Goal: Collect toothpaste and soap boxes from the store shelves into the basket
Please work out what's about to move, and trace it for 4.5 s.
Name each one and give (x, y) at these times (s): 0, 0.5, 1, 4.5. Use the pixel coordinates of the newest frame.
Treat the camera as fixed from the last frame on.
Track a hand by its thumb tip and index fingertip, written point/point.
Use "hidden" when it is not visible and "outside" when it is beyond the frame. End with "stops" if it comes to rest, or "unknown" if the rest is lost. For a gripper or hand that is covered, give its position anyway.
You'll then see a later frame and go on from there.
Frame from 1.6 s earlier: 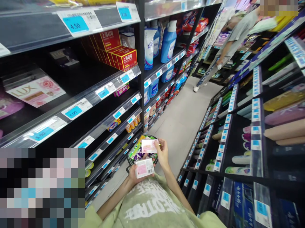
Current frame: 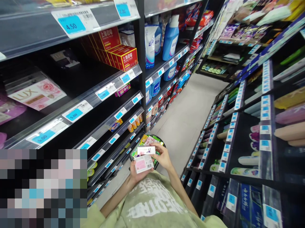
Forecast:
pink and white LUX soap box: (146, 151) (148, 148) (151, 149) (45, 103)
pink and white LUX soap box: (144, 164) (143, 165) (146, 170) (137, 164)
left hand: (135, 161)/(146, 158) (135, 162)/(146, 155) (139, 170)/(155, 158) (129, 159)/(140, 155)
right hand: (149, 153)/(150, 146) (149, 153)/(152, 145) (154, 144)/(150, 152) (142, 167)/(136, 154)

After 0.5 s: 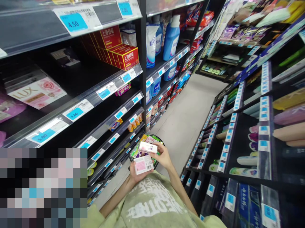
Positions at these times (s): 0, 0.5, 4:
pink and white LUX soap box: (148, 148) (151, 149) (45, 101)
pink and white LUX soap box: (143, 165) (146, 170) (137, 163)
left hand: (135, 162)/(146, 155) (140, 169)/(155, 157) (129, 159)/(141, 155)
right hand: (150, 153)/(152, 145) (154, 144)/(150, 152) (142, 167)/(136, 154)

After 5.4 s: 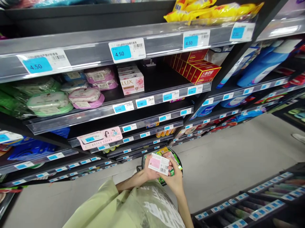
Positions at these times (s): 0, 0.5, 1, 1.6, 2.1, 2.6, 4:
pink and white LUX soap box: (159, 164) (155, 165) (151, 164) (136, 158) (138, 160) (142, 162) (167, 159)
left hand: (152, 154)/(167, 159) (154, 160)/(167, 158) (148, 157)/(162, 152) (129, 154)/(145, 142) (131, 154)/(148, 145) (136, 162)/(149, 146) (164, 170)/(162, 151)
right hand: (160, 171)/(165, 158) (156, 171)/(161, 158) (153, 169)/(159, 155) (144, 168)/(150, 155) (144, 169)/(151, 155) (144, 173)/(153, 154) (176, 158)/(166, 150)

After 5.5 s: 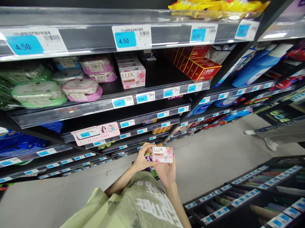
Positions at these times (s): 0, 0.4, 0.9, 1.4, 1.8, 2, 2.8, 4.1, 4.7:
pink and white LUX soap box: (163, 155) (161, 154) (158, 152) (160, 153) (159, 153) (159, 153) (157, 152) (158, 157) (155, 155)
left hand: (159, 164)/(156, 146) (158, 162)/(155, 146) (154, 150)/(152, 146) (154, 148)/(154, 149) (153, 147)/(153, 150) (152, 147)/(152, 150) (150, 151)/(150, 144) (150, 159)/(153, 144) (152, 150)/(151, 147)
right hand: (172, 152)/(164, 145) (172, 152)/(163, 146) (164, 157)/(165, 148) (170, 153)/(165, 150) (168, 152)/(163, 151) (167, 152)/(163, 151) (165, 154)/(164, 148) (156, 162)/(160, 154) (159, 155)/(161, 150)

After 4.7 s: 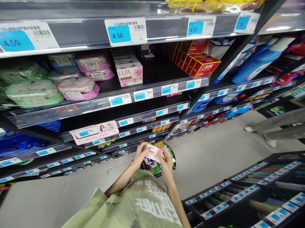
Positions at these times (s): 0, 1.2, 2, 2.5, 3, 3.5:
pink and white LUX soap box: (154, 153) (156, 153) (153, 149) (146, 93) (128, 80) (127, 79)
left hand: (151, 148)/(151, 145) (151, 149)/(151, 146) (147, 159)/(145, 137) (152, 159)/(154, 151) (151, 157)/(152, 152) (154, 157)/(156, 152)
right hand: (158, 153)/(160, 148) (163, 153)/(162, 152) (157, 152)/(158, 141) (155, 97)/(154, 87) (136, 86)/(131, 74) (134, 83)/(131, 70)

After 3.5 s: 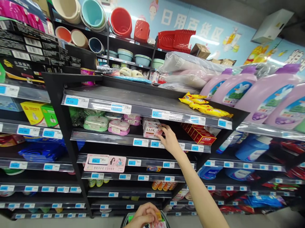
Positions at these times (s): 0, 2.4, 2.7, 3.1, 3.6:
left hand: (155, 218)/(158, 212) outside outside outside/(137, 221) (137, 226)/(137, 217)
right hand: (157, 134)/(157, 126) outside outside outside outside

